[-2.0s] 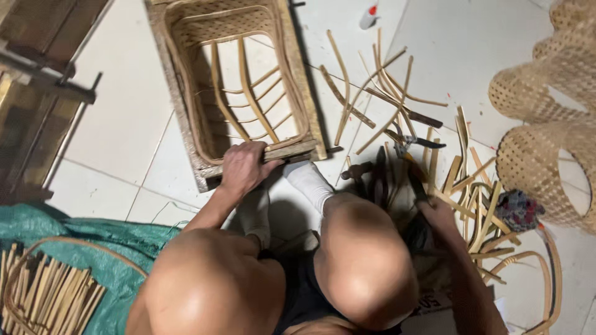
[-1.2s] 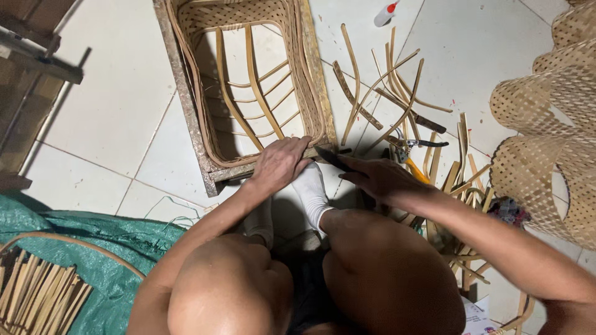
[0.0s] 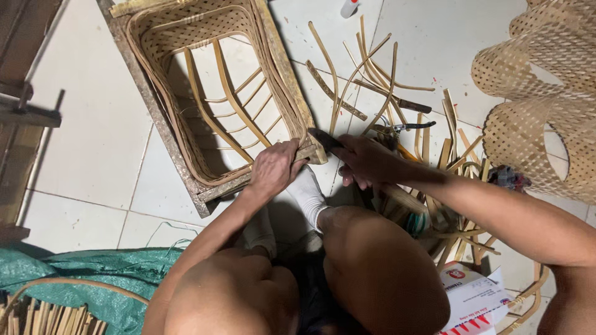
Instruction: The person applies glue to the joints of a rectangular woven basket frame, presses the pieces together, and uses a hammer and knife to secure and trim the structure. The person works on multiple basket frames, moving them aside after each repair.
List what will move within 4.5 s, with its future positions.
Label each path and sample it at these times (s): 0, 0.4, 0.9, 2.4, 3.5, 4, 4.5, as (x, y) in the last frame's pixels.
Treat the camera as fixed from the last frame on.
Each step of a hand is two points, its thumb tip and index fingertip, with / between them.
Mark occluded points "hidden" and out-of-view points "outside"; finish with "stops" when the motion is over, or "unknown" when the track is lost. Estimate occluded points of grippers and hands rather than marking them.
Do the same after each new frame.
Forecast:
dark-bladed knife with long wooden handle: (361, 168) (358, 152) (358, 150) outside outside outside outside
rectangular woven basket in wooden mold: (216, 91) (216, 93) (213, 78) (191, 75) (192, 78) (190, 79) (183, 65)
left hand: (304, 160)/(296, 141) (304, 159)/(292, 137) (297, 150)/(292, 127) (159, 5)/outside (126, 57)/(88, 17) (126, 57)/(87, 19) (138, 62)/(99, 40)
right hand: (337, 153)/(335, 159) (325, 139)/(331, 153) (329, 140)/(328, 137) outside outside outside outside

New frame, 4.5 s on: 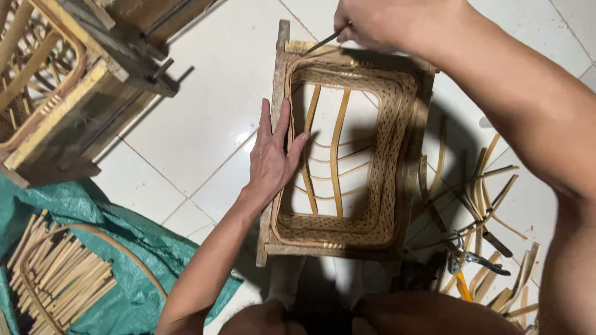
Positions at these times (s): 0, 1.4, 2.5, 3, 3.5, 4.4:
dark-bladed knife with long wooden handle: (346, 30) hidden (310, 51) hidden hidden (346, 314)
rectangular woven basket in wooden mold: (343, 154) (340, 158) (339, 155) (333, 158) (346, 157) (344, 170)
left hand: (307, 135)/(284, 97) (296, 137)/(262, 108) (310, 135)/(259, 104) (302, 135)/(262, 108) (292, 137)/(272, 115) (298, 218)/(260, 175)
right hand: (346, 39)/(344, 36) (302, 48)/(293, 42) (331, 28)/(336, 28) unknown

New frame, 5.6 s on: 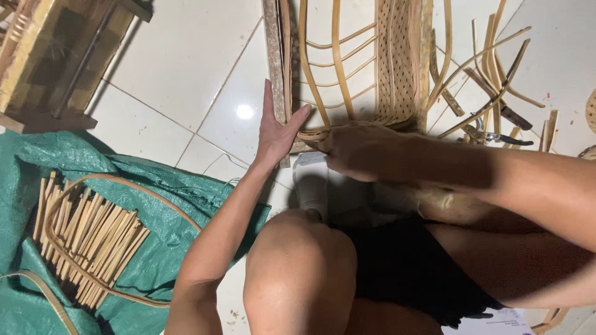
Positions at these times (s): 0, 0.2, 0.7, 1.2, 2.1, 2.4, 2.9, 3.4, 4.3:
dark-bladed knife with long wooden handle: (359, 164) (374, 154) (346, 182) (388, 172) (359, 165) (345, 186) (353, 172) (393, 160) (530, 126)
rectangular woven basket in wooden mold: (346, 48) (345, 49) (347, 44) (339, 46) (344, 48) (344, 48) (343, 45) (341, 41) (334, 56)
left hand: (311, 109)/(265, 80) (312, 110)/(266, 81) (306, 112)/(264, 76) (303, 109)/(259, 80) (303, 104)/(261, 79) (305, 105)/(261, 76) (306, 104)/(262, 72) (307, 33)/outside (265, 18)/outside
right hand: (332, 165)/(330, 156) (331, 149)/(335, 149) (332, 178)/(325, 149) (354, 161)/(343, 135) (316, 154)/(331, 157) (322, 174)/(318, 149) (328, 169)/(322, 146) (347, 156)/(338, 128) (506, 116)/(521, 89)

